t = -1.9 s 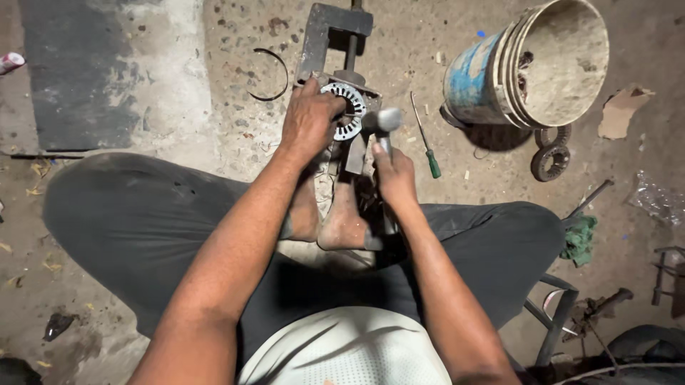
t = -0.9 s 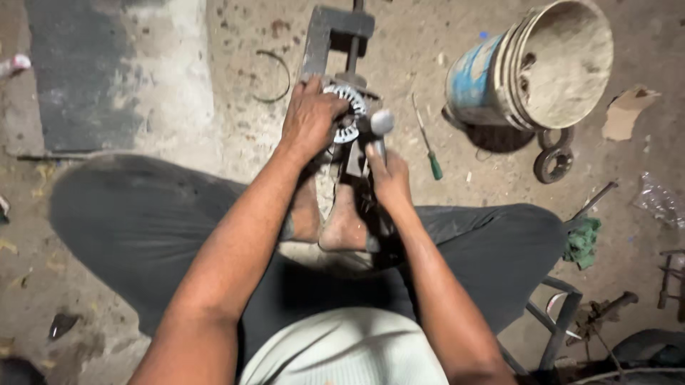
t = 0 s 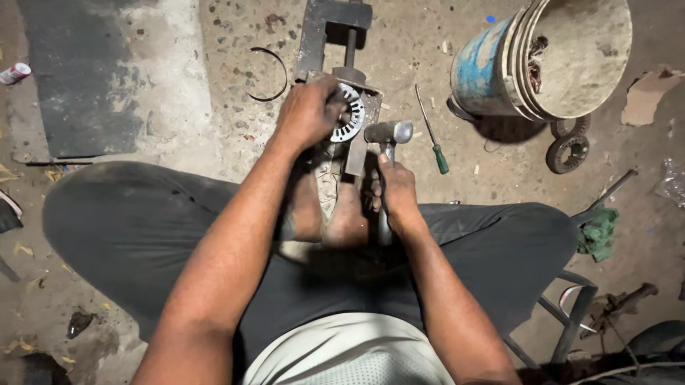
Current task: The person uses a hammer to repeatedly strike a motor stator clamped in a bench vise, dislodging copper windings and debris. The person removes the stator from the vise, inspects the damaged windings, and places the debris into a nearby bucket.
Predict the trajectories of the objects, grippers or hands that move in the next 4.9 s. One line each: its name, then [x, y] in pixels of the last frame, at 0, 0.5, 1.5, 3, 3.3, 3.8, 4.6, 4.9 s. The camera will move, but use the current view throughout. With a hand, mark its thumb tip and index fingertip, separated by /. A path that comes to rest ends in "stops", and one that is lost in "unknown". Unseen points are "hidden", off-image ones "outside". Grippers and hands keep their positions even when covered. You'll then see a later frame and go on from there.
steel hammer: [386, 158] [391, 148] [387, 150] [410, 154] [409, 151] [380, 124] [412, 160] [410, 160]
thin metal punch: hidden hidden [343, 73] [339, 85] [343, 85] [344, 84] [346, 83] [350, 89]
left hand: [343, 105]/[338, 95] [334, 114]/[333, 102] [347, 88]/[342, 77] [351, 95]/[349, 84] [354, 98]/[353, 84] [346, 106]/[355, 88] [357, 98]/[358, 83] [359, 103]/[357, 92]
right hand: [384, 156]/[375, 175] [385, 144]/[378, 160] [383, 148]/[375, 166] [405, 153]/[396, 171] [404, 150]/[396, 168] [375, 124]/[371, 144] [408, 162]/[400, 180] [406, 160]/[396, 178]

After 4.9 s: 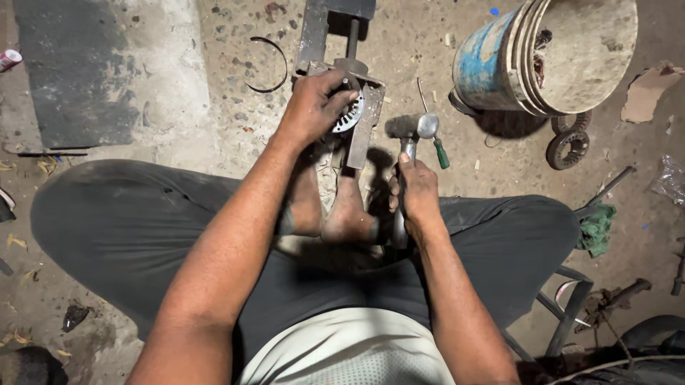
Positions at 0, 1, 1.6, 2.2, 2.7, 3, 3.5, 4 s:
steel hammer: [408, 154] [384, 132] [405, 148] [400, 149] [397, 127] stops
slotted motor stator: [338, 106] [338, 106] [337, 90] [345, 127] [320, 125] [334, 143] [364, 165] [533, 222]
copper winding scrap with white piece: hidden hidden hidden [353, 140] [475, 169] hidden hidden hidden
thin metal punch: [346, 82] [346, 102] hidden hidden hidden hidden hidden hidden
left hand: [355, 97]/[352, 85] [351, 110]/[352, 97] [333, 109]/[335, 98] [349, 144]/[339, 137] [306, 102]/[307, 109] [320, 120]/[321, 125] [350, 157]/[350, 161] [380, 177]/[380, 149]
right hand: [404, 154]/[394, 173] [376, 130]/[380, 147] [397, 151]/[394, 158] [381, 148]/[402, 129] [461, 174]/[476, 165] [543, 110]/[538, 108] [372, 146]/[354, 135] [568, 235]/[532, 190]

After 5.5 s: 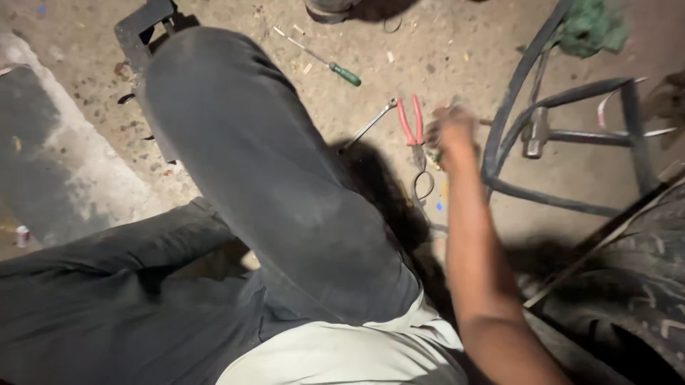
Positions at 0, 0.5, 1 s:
right hand: [444, 110]/[437, 116] [406, 158]/[405, 162] [370, 108]/[381, 112]

